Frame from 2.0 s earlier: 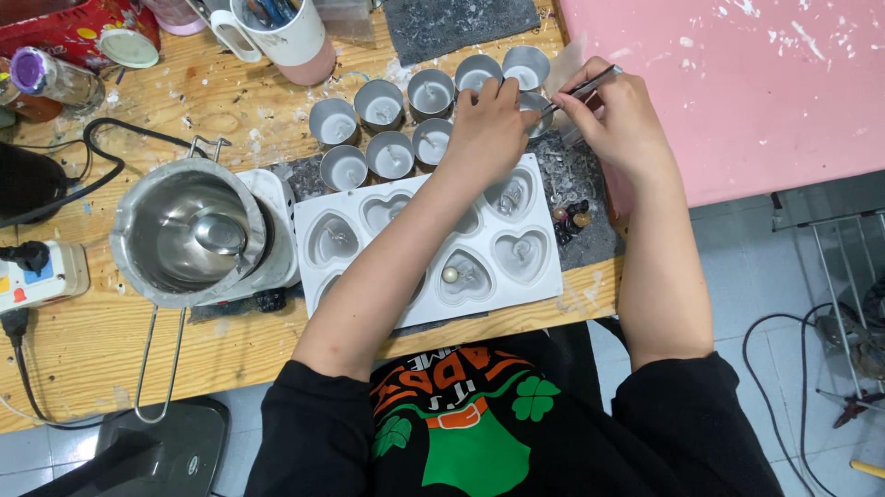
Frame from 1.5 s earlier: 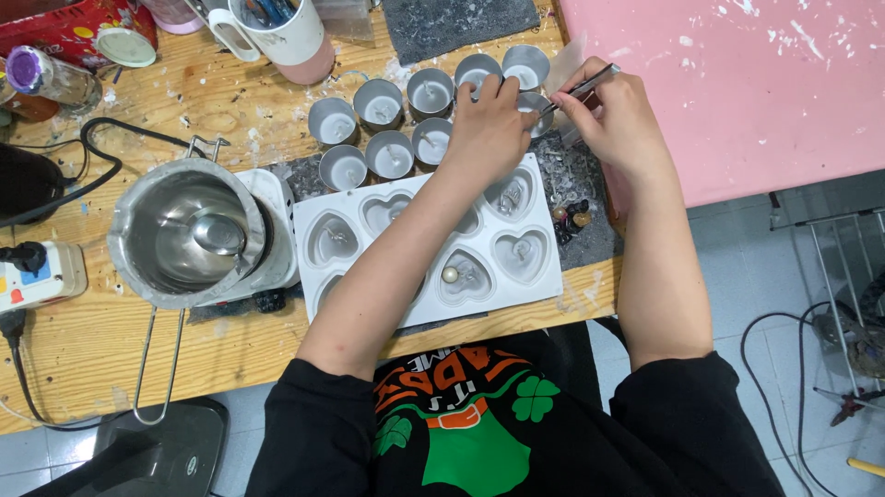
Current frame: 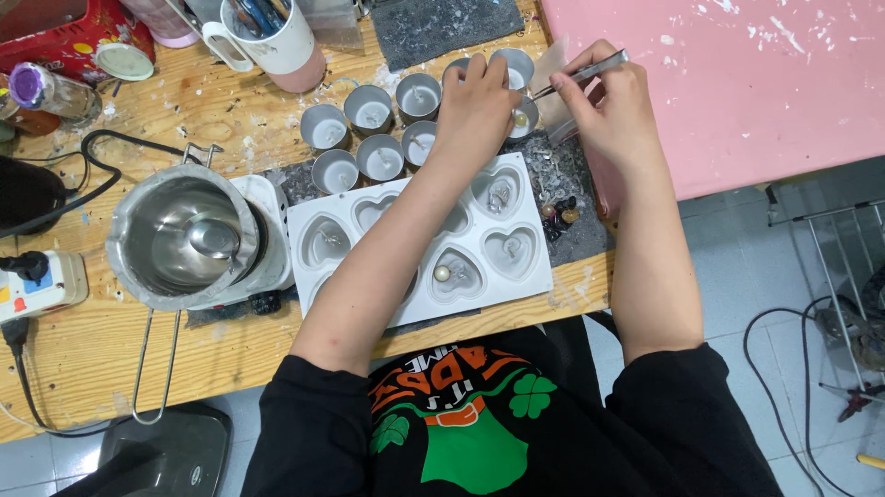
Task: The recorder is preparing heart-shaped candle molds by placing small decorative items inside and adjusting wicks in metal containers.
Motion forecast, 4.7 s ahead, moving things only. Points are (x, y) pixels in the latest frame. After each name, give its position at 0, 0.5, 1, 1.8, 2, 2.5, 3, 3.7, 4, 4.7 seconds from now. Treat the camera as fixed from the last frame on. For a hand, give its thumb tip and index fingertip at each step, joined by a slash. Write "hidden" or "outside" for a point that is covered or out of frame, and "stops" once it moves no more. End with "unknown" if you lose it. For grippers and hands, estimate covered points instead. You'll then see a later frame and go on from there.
metal tweezers: (581, 75) (646, 55) (632, 60) (597, 65) (588, 74) (576, 81) stops
left hand: (501, 119)/(507, 109) (563, 213)/(572, 193) (584, 227)/(589, 213) (441, 131)/(438, 119) (425, 142)/(426, 125) (422, 155)/(433, 142) (417, 142)/(426, 142) (417, 155)/(424, 157) stops
right hand: (556, 79)/(574, 78) (640, 35)/(635, 52) (623, 42)/(620, 55) (584, 49)/(587, 65) (567, 62)/(572, 72) (557, 69)/(561, 83) stops

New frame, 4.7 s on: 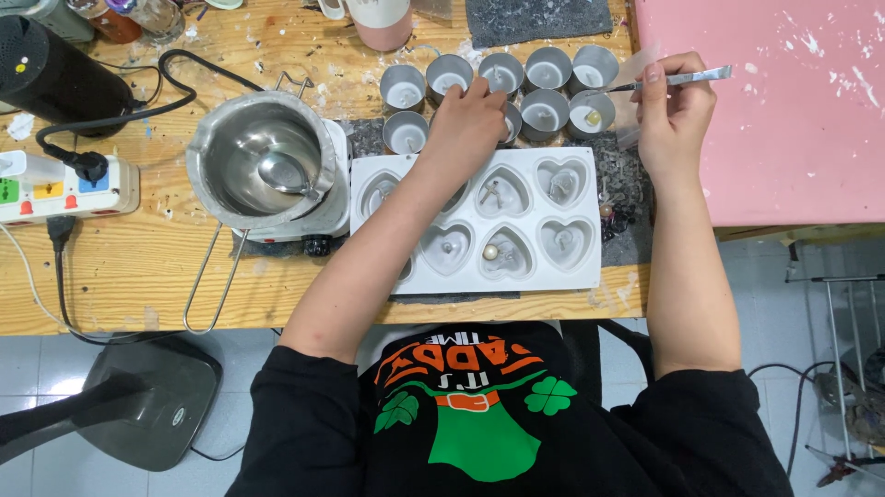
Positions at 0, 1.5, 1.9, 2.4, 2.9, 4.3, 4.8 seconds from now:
metal tweezers: (666, 81) (666, 85) (666, 83) (696, 77) (699, 77) (600, 103) (491, 114)
peach bead: (606, 211) (606, 211) (606, 211) (606, 211) (606, 211) (606, 211) (462, 137)
left hand: (491, 136)/(494, 139) (485, 138)/(494, 139) (485, 128)/(500, 130) (569, 172)/(574, 171) (612, 198)/(609, 200) (435, 163)/(445, 142) (443, 193)/(459, 156)
right hand: (652, 66)/(651, 78) (648, 69)/(646, 83) (651, 68)/(650, 80) (710, 57)/(691, 71) (709, 59)/(694, 71) (575, 101)/(580, 93) (481, 117)/(489, 111)

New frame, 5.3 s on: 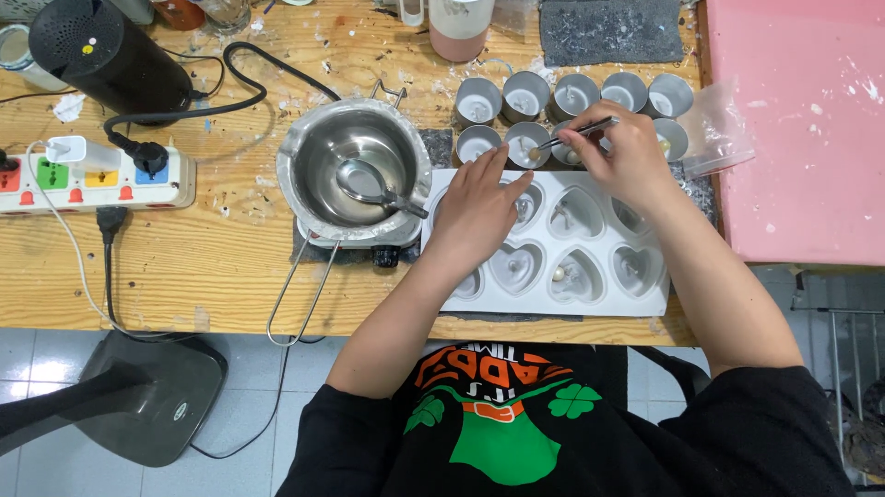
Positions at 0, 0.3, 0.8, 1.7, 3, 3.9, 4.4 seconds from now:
metal tweezers: (574, 134) (569, 136) (572, 136) (745, 250) (719, 112) (556, 77) (552, 75)
round black flower charm: hidden hidden hidden (674, 241) (624, 123) (532, 86) (530, 88)
left hand: (508, 209)/(528, 174) (510, 209)/(528, 174) (511, 208)/(530, 174) (552, 221)/(570, 183) (566, 218)/(536, 160) (565, 197)/(529, 146) (565, 196)/(528, 145)
right hand: (564, 135)/(572, 130) (559, 138)/(565, 134) (559, 140)/(567, 135) (683, 262)/(731, 263) (645, 127)/(695, 125) (539, 78)/(549, 61) (541, 80)/(549, 62)

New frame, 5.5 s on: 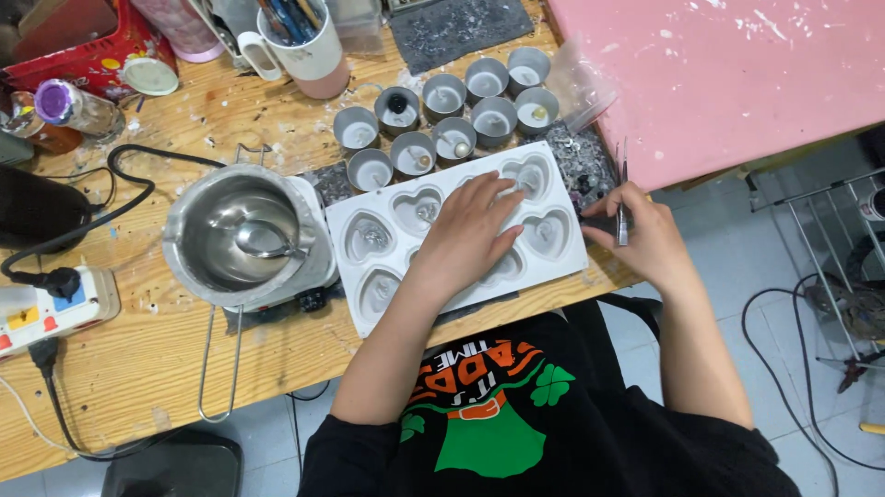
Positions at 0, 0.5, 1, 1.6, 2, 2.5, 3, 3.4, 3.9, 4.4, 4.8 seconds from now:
metal tweezers: (622, 193) (644, 189) (675, 129) outside (571, 3) (560, 6) outside (564, 2) (562, 2) (563, 3) outside
black bow charm: hidden (589, 208) (610, 152) (537, 45) (528, 55) stops
left hand: (517, 230)/(518, 190) (513, 229)/(512, 194) (517, 211)/(508, 175) (513, 67)/(504, 53) (510, 58)/(516, 49) (516, 50)/(521, 44) (515, 48)/(520, 44) (517, 70)/(518, 65) (523, 82)/(518, 64) (525, 81)/(520, 63) (599, 170)/(601, 151)
right hand: (584, 230)/(614, 212) (601, 214)/(633, 205) (613, 155)/(656, 154) (543, 38)/(574, 12) (540, 46)/(562, 23) (533, 50)/(553, 28) (538, 49)/(558, 17) (545, 46)/(557, 21) (549, 49)/(557, 24) (549, 40)/(557, 24) outside

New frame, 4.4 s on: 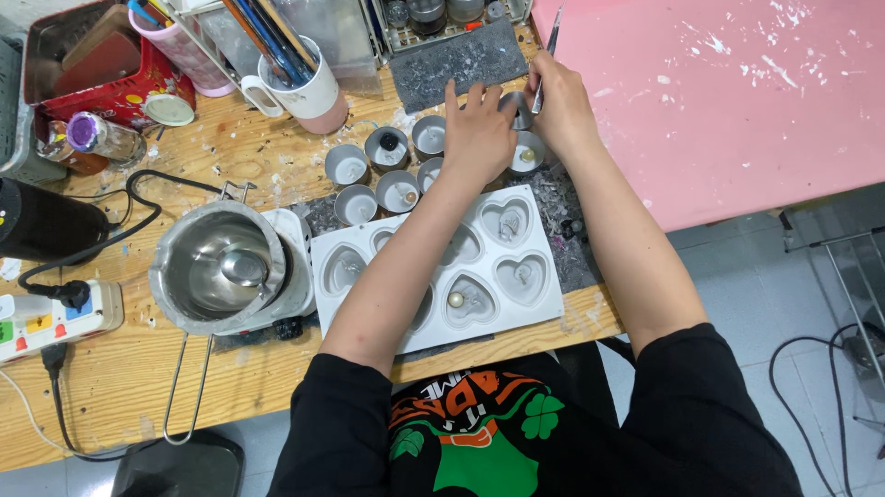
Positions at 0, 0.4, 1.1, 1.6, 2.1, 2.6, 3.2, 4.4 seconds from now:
metal tweezers: (546, 62) (680, 74) (587, 213) (462, 168) (364, 129) (350, 124) (362, 122) (341, 144)
black bow charm: (567, 228) (555, 220) (528, 204) (426, 185) (354, 155) (342, 164) (327, 167) (329, 165)
left hand: (510, 133)/(507, 115) (575, 227)/(577, 208) (521, 241)/(514, 208) (409, 246)/(384, 207) (406, 256)/(372, 217) stops
right hand: (535, 95)/(539, 82) (629, 60)/(665, 63) (550, 218)/(569, 215) (430, 195)/(453, 173) (360, 162)/(365, 140) (352, 166)/(348, 147) (342, 127)/(353, 110) (328, 144)/(340, 130)

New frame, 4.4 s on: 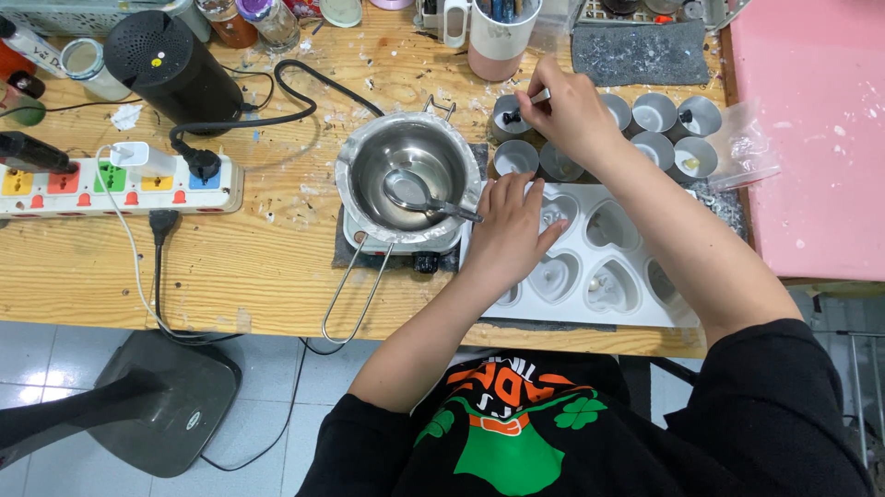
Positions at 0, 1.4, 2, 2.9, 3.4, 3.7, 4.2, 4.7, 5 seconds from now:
metal tweezers: (532, 101) (595, 89) (853, 252) (826, 227) (699, 166) (561, 129) (545, 143) (537, 145) (612, 145)
small clear charm: hidden hidden hidden (750, 231) (633, 168) (589, 166) (527, 162) (523, 170) (521, 175)
left hand: (564, 227)/(537, 182) (567, 227)/(540, 183) (552, 224)/(529, 178) (607, 272)/(597, 216) (577, 233)/(535, 185) stops
right hand: (517, 97)/(541, 86) (578, 79)/(601, 80) (798, 262)/(807, 271) (746, 242)/(782, 259) (639, 170)/(678, 161) (539, 164)/(560, 147) (542, 174)/(540, 165) (546, 183)/(539, 172) (591, 160)/(570, 143)

